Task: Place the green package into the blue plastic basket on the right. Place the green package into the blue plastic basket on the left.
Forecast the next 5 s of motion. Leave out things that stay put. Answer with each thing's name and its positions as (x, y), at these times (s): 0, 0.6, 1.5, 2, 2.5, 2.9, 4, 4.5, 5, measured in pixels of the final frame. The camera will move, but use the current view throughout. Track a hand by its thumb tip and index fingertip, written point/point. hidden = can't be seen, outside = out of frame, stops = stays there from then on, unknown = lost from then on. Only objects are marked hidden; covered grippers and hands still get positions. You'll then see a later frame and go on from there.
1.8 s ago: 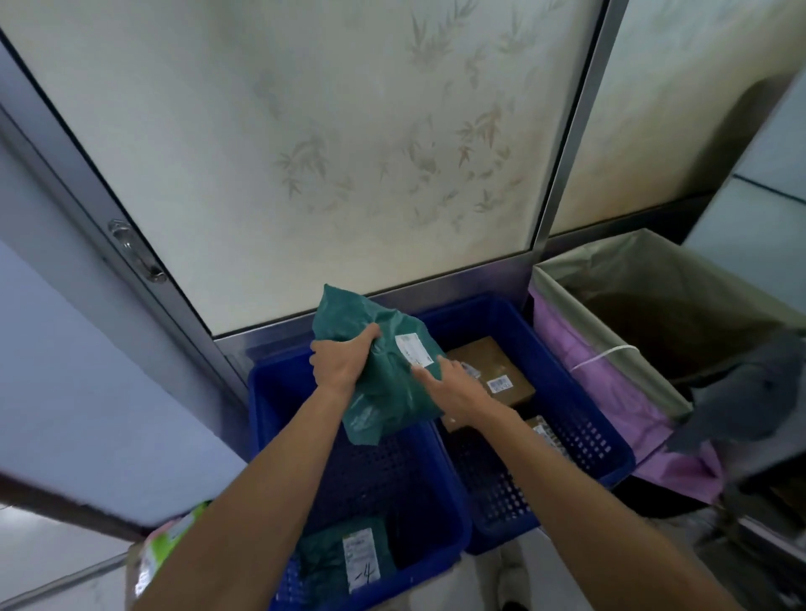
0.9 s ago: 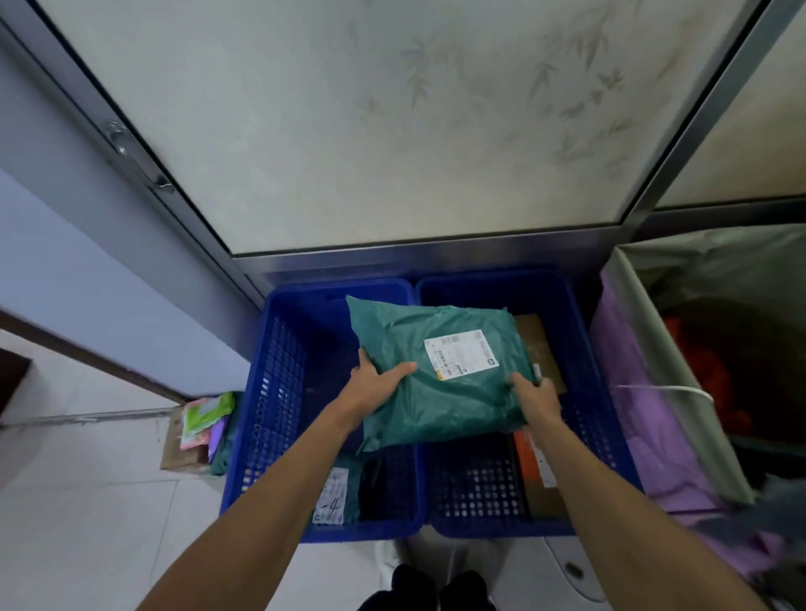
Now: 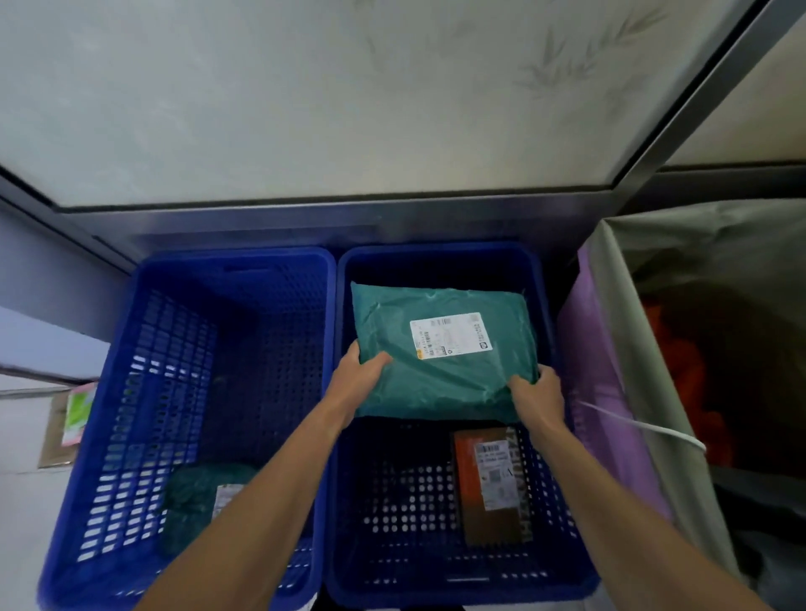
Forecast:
left hand: (392, 357)/(385, 343) (406, 355)/(403, 335) (364, 395)/(330, 362) (45, 594)/(45, 521) outside outside outside (88, 471)/(94, 465) (125, 458)/(131, 456)
right hand: (512, 380)/(524, 370) (501, 363)/(506, 346) (423, 384)/(454, 374) (145, 528)/(222, 475) outside outside (8, 500)/(39, 502) (127, 451)/(159, 447) (118, 436)/(156, 437)

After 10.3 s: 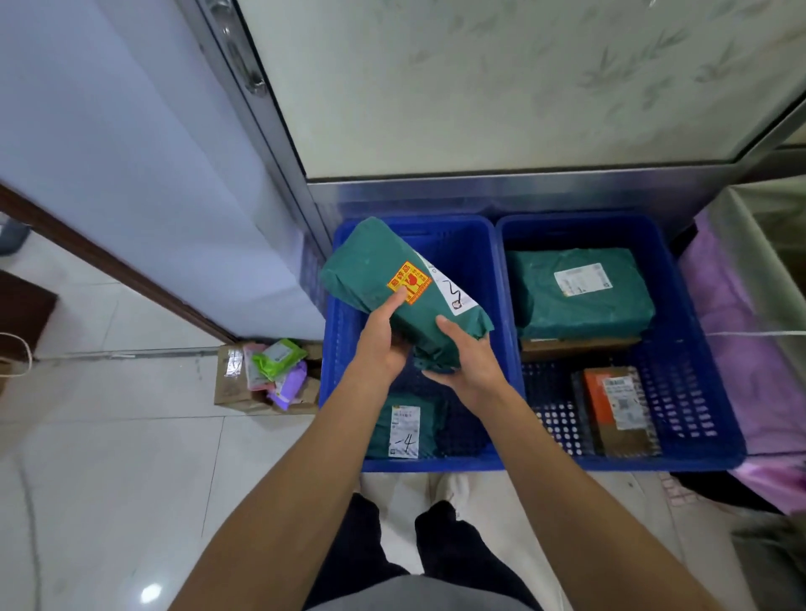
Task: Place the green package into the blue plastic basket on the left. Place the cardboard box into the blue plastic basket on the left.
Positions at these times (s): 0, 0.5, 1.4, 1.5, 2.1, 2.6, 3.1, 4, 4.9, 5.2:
green package with yellow sticker: (405, 294) (422, 318) (400, 383) (400, 387) (400, 387) (396, 375) stops
left hand: (412, 292)/(417, 288) (399, 309)/(374, 325) (380, 374)/(356, 369) (377, 385)/(354, 370) (379, 396)/(356, 377) (391, 373)/(375, 355) (339, 371)/(327, 358) (151, 419)/(159, 401) (235, 380)/(242, 376) (271, 387)/(277, 383)
right hand: (433, 321)/(451, 312) (449, 327)/(462, 320) (416, 370)/(424, 370) (414, 380)/(422, 379) (413, 393)/(443, 377) (407, 373)/(437, 352) (409, 374)/(430, 359) (225, 437)/(240, 441) (270, 399)/(288, 403) (295, 402)/(314, 399)

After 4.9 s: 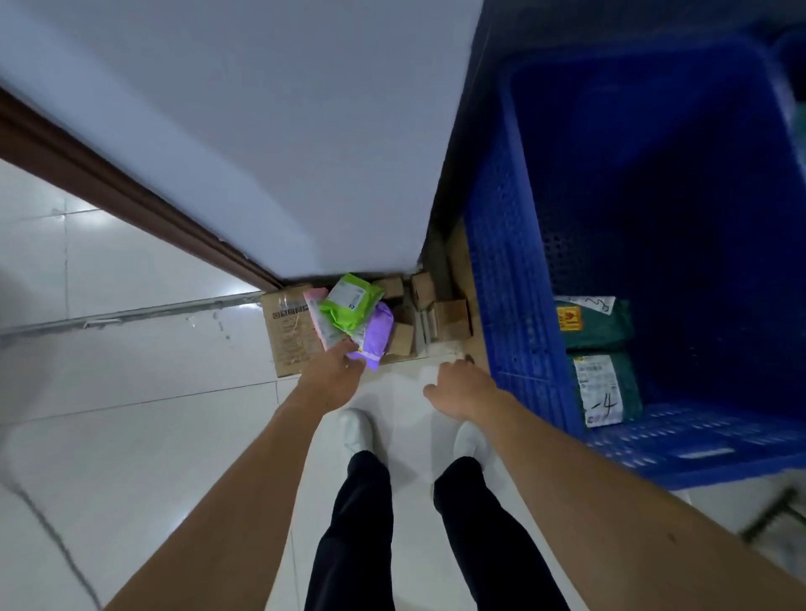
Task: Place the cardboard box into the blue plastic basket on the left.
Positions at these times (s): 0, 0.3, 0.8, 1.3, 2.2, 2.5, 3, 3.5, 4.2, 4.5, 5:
small cardboard box with yellow sticker: (447, 320) (447, 320) (445, 320) (445, 309) (438, 246) (500, 235) (673, 163) outside (630, 231) (585, 255) (565, 279)
left hand: (363, 359)/(361, 348) (381, 351)/(381, 343) unknown
right hand: (429, 383)/(443, 380) (422, 367)/(439, 357) (431, 340)/(464, 321) (435, 325)/(472, 304) (433, 274)/(523, 225) (527, 267)/(620, 233) (788, 207)/(780, 181) outside (685, 247)/(675, 235) (630, 262)/(624, 248) (606, 284)/(610, 291)

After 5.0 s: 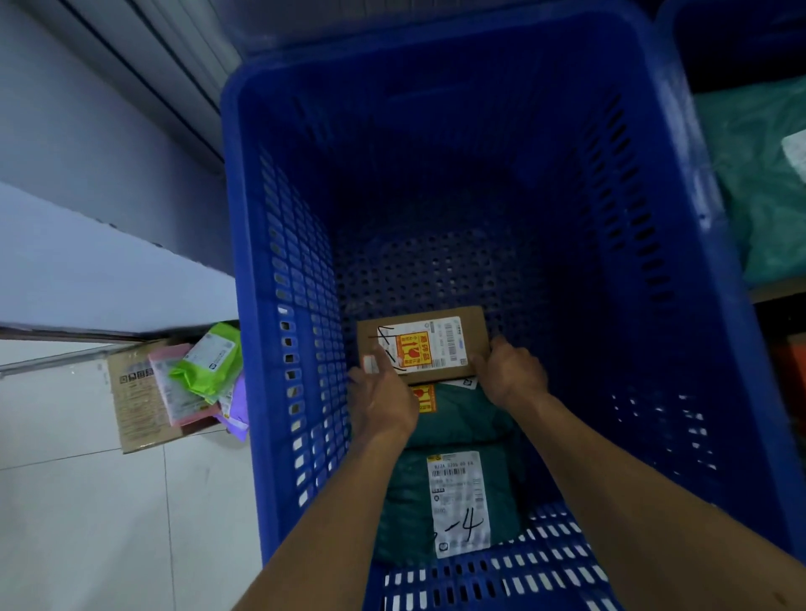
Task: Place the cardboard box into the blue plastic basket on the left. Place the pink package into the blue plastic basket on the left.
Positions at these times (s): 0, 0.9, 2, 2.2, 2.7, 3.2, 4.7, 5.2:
pink package: (179, 387) (179, 387) (179, 387) (179, 387) (179, 387) (179, 387) (116, 412) outside
left hand: (399, 388)/(372, 344) (385, 381)/(371, 335) outside outside outside (12, 557)/(31, 513) (100, 435)/(113, 434) outside
right hand: (479, 350)/(493, 355) (489, 370)/(518, 354) outside outside outside (128, 541)/(174, 524) (122, 441)/(115, 448) outside

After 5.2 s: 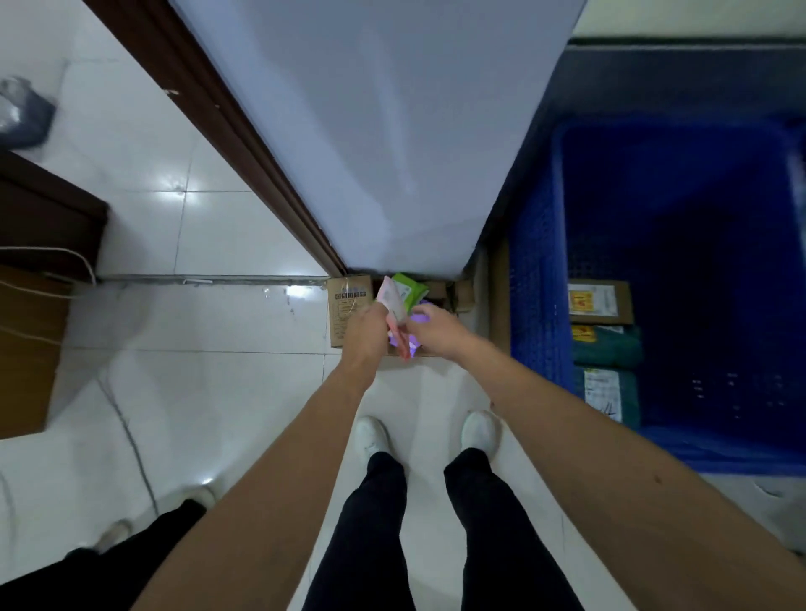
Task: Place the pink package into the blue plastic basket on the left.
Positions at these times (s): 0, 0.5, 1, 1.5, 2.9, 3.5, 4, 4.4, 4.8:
pink package: (394, 312) (478, 324) (508, 325) (573, 382) (650, 378) (595, 401) (589, 399) stops
left hand: (386, 323)/(398, 333) (449, 326)/(441, 311) (466, 334)/(470, 320) (503, 360)/(516, 368) (601, 358)/(597, 368) (569, 404)/(545, 398) (601, 405)/(576, 393) (638, 432)/(618, 432) (595, 449)/(558, 439)
right hand: (390, 324)/(399, 321) (477, 345)/(501, 319) (572, 330)/(567, 329) (685, 385)/(665, 402) (698, 382)/(676, 386) (636, 407)/(623, 412) (661, 407)/(658, 408) (712, 437)/(703, 435) (696, 482)/(691, 484)

